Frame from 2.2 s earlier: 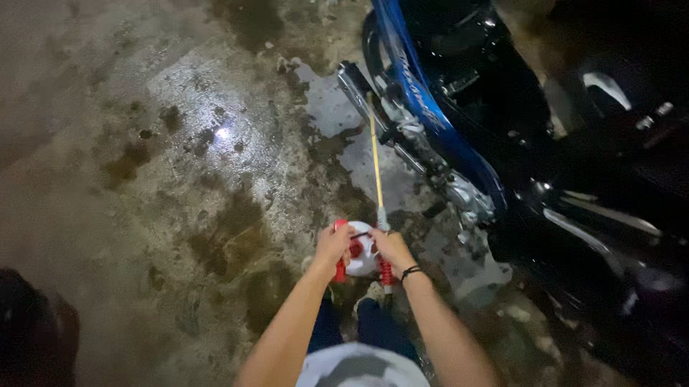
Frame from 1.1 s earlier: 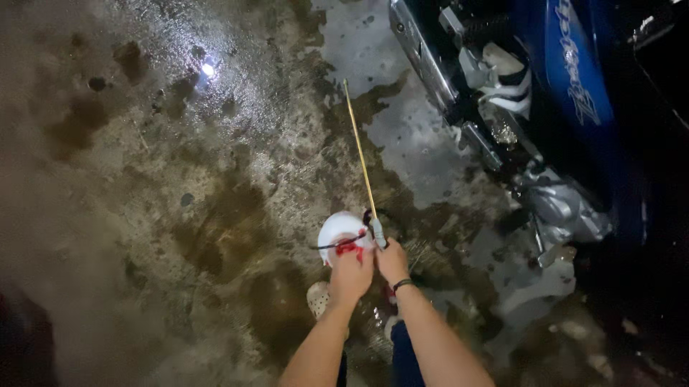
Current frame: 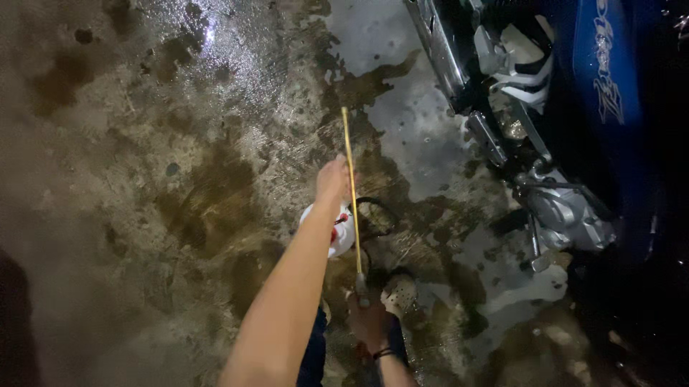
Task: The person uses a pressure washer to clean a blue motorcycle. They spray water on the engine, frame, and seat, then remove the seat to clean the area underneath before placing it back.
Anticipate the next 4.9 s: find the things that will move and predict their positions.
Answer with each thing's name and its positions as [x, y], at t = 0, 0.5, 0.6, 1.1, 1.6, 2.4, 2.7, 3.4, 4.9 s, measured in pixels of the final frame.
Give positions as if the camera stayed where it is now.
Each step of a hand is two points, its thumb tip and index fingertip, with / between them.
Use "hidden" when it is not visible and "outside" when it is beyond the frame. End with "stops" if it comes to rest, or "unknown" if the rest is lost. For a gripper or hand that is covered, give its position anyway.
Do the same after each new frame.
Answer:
white pump sprayer tank with red handle: [328, 229] [328, 229] [328, 229] [328, 229] [328, 229] [328, 229] [328, 229] [333, 230] [352, 249]
brass spray wand with red grip: [356, 236] [344, 251] [342, 251] [339, 219] [347, 229] [341, 233] [348, 239] [365, 236] [374, 258]
left hand: [342, 155]/[348, 169] [319, 133]/[326, 137] [314, 131]/[318, 132] [284, 117]/[288, 119] [312, 124]/[319, 129] [315, 124]/[320, 130] [305, 155]/[314, 170] [337, 247]/[336, 247] [346, 296]/[333, 297]
right hand: [354, 298]/[360, 304] [344, 313]/[352, 323] [343, 303]/[353, 304] [369, 268]/[369, 268] [361, 293]/[377, 281] [349, 297]/[359, 300] [364, 302]/[364, 299] [360, 281]/[362, 291] [372, 299]/[368, 311]

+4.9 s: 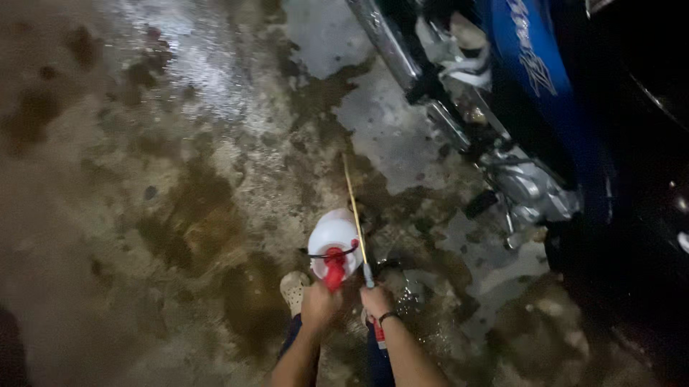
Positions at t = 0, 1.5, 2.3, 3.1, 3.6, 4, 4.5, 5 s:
brass spray wand with red grip: [362, 247] outside outside outside outside outside outside outside
left hand: [341, 289]/[330, 292] outside outside outside outside outside outside outside
right hand: [367, 285]/[366, 296] outside outside outside outside outside outside outside

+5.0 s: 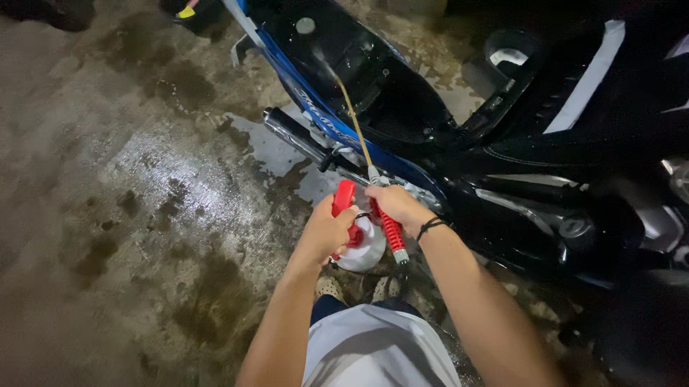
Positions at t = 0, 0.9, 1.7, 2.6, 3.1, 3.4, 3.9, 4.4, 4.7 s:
white pump sprayer tank with red handle: [357, 240] [325, 204] [247, 166] [201, 99] [177, 53] [173, 46] [202, 29] [222, 17] [232, 30]
brass spray wand with red grip: [370, 168] [369, 160] [329, 144] [289, 122] [262, 97] [262, 96] [273, 92] [267, 91] [275, 98]
left hand: [355, 208]/[354, 203] [337, 189]/[343, 180] [272, 157]/[282, 151] [207, 113]/[214, 110] [176, 64]/[180, 64] [179, 54]/[184, 57] [189, 40]/[194, 45] [199, 31]/[208, 40] [210, 43]/[218, 49]
right hand: [368, 190]/[369, 204] [351, 171]/[344, 183] [313, 144]/[303, 150] [276, 119]/[261, 124] [252, 92]/[244, 95] [251, 91]/[244, 94] [260, 87]/[249, 91] [259, 84]/[247, 86] [266, 91]/[255, 92]

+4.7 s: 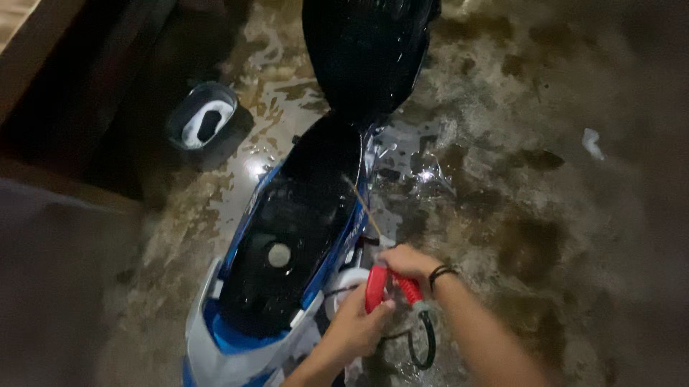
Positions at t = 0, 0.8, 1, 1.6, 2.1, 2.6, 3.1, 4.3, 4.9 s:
white pump sprayer tank with red handle: [355, 296] [365, 293] [366, 295] [369, 290] [368, 289] [368, 285] [368, 287] [364, 289] [442, 312]
brass spray wand with red grip: [383, 239] [374, 248] [370, 248] [377, 239] [367, 226] [370, 229] [366, 229] [400, 182] [434, 164]
left hand: [393, 305]/[390, 298] [384, 292]/[381, 287] [379, 282]/[377, 280] [379, 276]/[375, 276] [379, 273]/[374, 273] [381, 276]/[375, 273] [380, 279]/[374, 278] [394, 270]/[388, 266] [443, 277]/[432, 272]
right hand: [378, 256]/[383, 272] [371, 270]/[374, 282] [369, 265]/[369, 277] [375, 255]/[378, 262] [362, 240]/[370, 254] [370, 247]/[373, 257] [364, 249]/[371, 258] [396, 226]/[400, 243] [430, 208]/[434, 222]

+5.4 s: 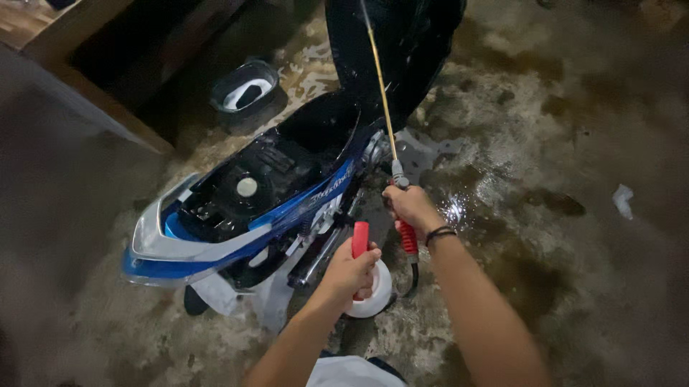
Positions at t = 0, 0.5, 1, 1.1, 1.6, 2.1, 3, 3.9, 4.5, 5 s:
white pump sprayer tank with red handle: [365, 286] [366, 277] [394, 251] [400, 245] [396, 230] [390, 232] [401, 257] [400, 255] [399, 265] [399, 252]
brass spray wand with red grip: [393, 147] [404, 188] [402, 188] [402, 184] [402, 206] [407, 214] [413, 242] [407, 236] [408, 246] [406, 229]
left hand: [379, 253]/[372, 249] [403, 267]/[397, 262] [414, 249]/[413, 248] [417, 239]/[416, 240] [415, 235]/[408, 244] [414, 240]/[409, 248] [424, 263]/[414, 267] [426, 263]/[421, 273] [421, 272]/[410, 276] [410, 246]/[409, 254]
right hand: [387, 191]/[387, 200] [398, 227]/[398, 236] [406, 223]/[405, 228] [409, 220]/[409, 224] [418, 235]/[419, 237] [417, 242]/[419, 250] [424, 257]/[427, 260] [424, 254]/[427, 257] [422, 259]/[428, 262] [422, 251]/[426, 252]

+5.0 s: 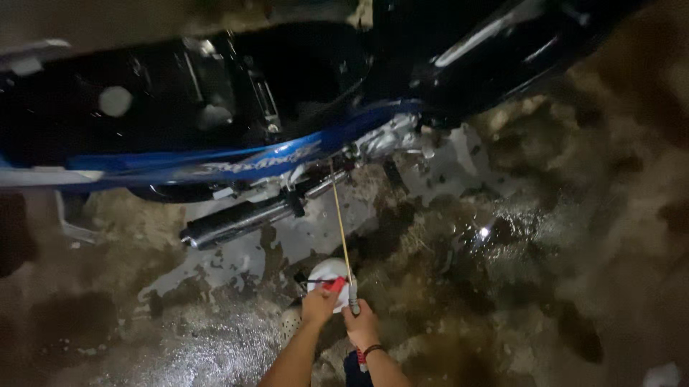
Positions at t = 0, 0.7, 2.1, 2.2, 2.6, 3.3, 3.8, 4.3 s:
white pump sprayer tank with red handle: [329, 285] [337, 258] stops
brass spray wand with red grip: [349, 269] [389, 130] [343, 66] [333, 93] [336, 165] [342, 184] [343, 189] [343, 196]
black plastic storage compartment lid: [393, 38] [393, 38] [305, 2] [304, 24] stops
left hand: [338, 291]/[333, 296] [388, 90]/[388, 93] [298, 93]/[289, 72] [301, 108]/[291, 90] [307, 116]/[311, 118] [327, 184]/[333, 188] [323, 217]/[329, 218] [342, 223]/[349, 228]
right hand: [344, 307]/[350, 309] [370, 200]/[371, 197] [339, 138]/[344, 139] [331, 155]/[337, 156] [334, 209]/[336, 217] [338, 229]/[344, 248] [345, 245]/[357, 259] [347, 246]/[351, 259]

